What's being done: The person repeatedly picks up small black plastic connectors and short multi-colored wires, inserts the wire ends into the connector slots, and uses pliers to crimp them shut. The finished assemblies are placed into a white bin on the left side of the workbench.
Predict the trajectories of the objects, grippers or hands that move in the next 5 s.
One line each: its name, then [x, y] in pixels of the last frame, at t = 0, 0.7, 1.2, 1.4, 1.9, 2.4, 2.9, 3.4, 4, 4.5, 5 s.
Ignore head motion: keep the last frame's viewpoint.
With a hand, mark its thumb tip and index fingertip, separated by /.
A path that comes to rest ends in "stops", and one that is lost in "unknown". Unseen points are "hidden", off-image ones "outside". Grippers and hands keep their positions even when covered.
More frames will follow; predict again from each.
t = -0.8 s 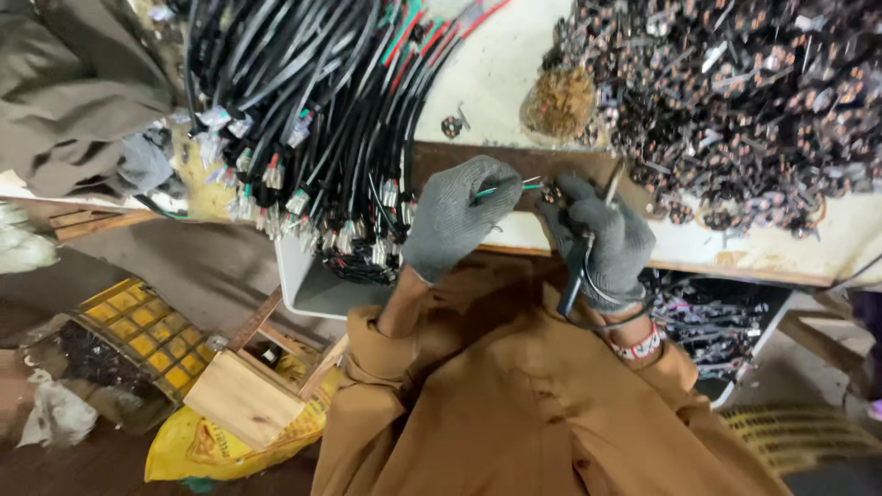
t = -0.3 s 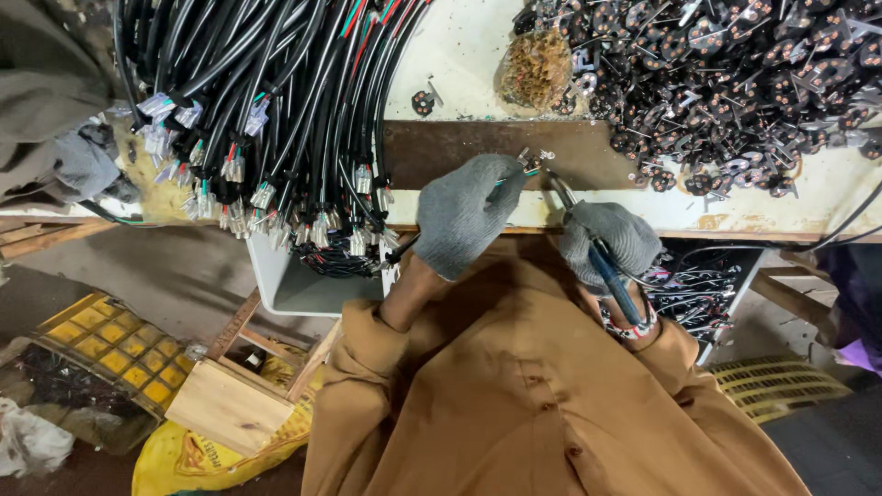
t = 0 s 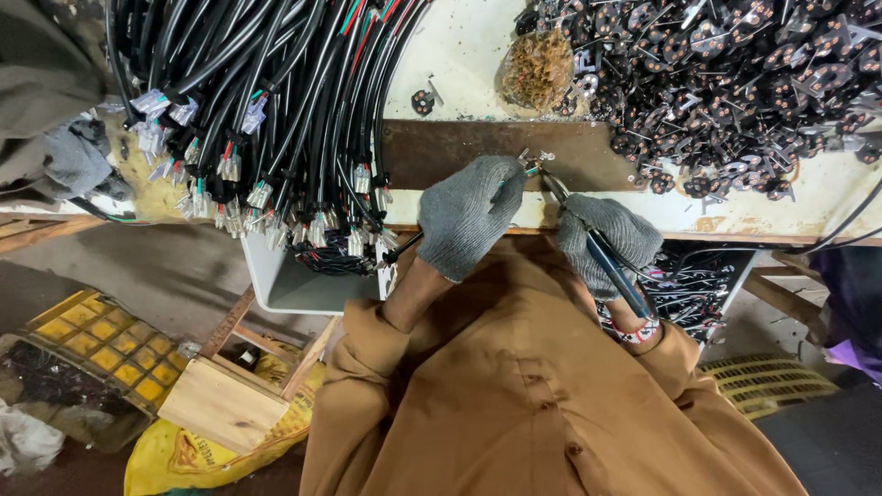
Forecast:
blue-handled soldering iron: [593, 241] [593, 236] [596, 237] [587, 241] [583, 240] [585, 235] [634, 253] [634, 163] [596, 160] [615, 219] [622, 226]
black cable with colored wire ends: [455, 214] [462, 210] [459, 209] [457, 206] [456, 206] [457, 205] [434, 208] stops
round black connector with metal contacts: [532, 164] [532, 164] [532, 164] [532, 164] [532, 164] [532, 164] [497, 163] stops
left hand: [522, 180]/[518, 171] [529, 178]/[522, 175] [528, 178]/[521, 174] [529, 175]/[517, 175] [529, 173]/[520, 173] [528, 176]/[520, 169] [502, 172]/[496, 167] [487, 168]/[482, 166] stops
right hand: [567, 211]/[574, 203] [564, 215]/[575, 202] [566, 211]/[576, 197] [558, 216]/[564, 203] [560, 213]/[570, 202] [558, 213]/[569, 203] [613, 214]/[619, 193] [587, 106]/[617, 107] [549, 134]/[587, 119] [572, 157]/[590, 154] [602, 200]/[617, 188]

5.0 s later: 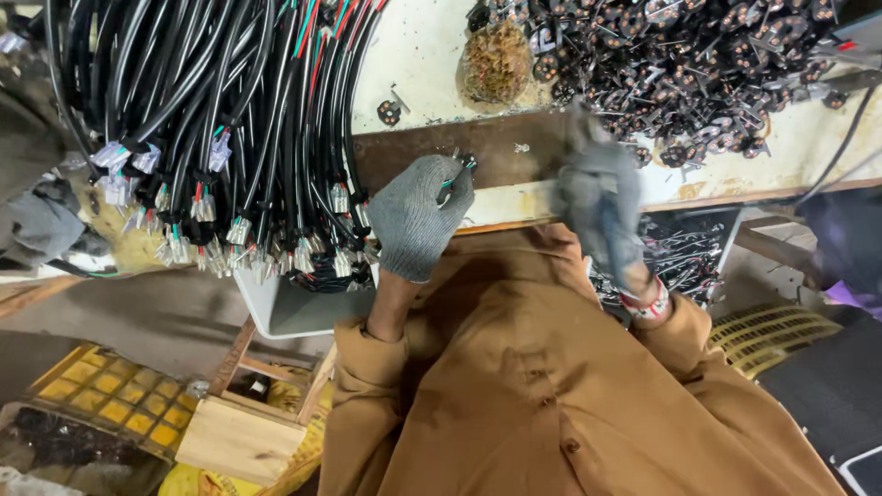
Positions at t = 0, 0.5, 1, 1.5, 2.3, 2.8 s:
blue-handled soldering iron: [606, 209] [621, 182] [550, 198] [612, 229] [562, 205] [576, 184]
black cable with colored wire ends: [415, 215] [415, 211] [414, 215] [422, 218] [436, 220] [437, 224]
round black connector with metal contacts: [467, 163] [468, 158] [466, 164] [475, 163] [488, 173] [490, 174]
round black connector with metal contacts: hidden hidden [513, 154] [515, 152] [514, 151] [523, 134]
left hand: [464, 175]/[458, 173] [465, 168]/[461, 171] [461, 173]/[457, 172] [474, 177]/[469, 176] [488, 184]/[478, 185] [489, 184]/[478, 189]
right hand: [583, 186]/[595, 172] [585, 129]/[591, 125] [518, 178]/[527, 170] [549, 195]/[575, 186] [523, 177]/[542, 178] [531, 146]/[556, 145]

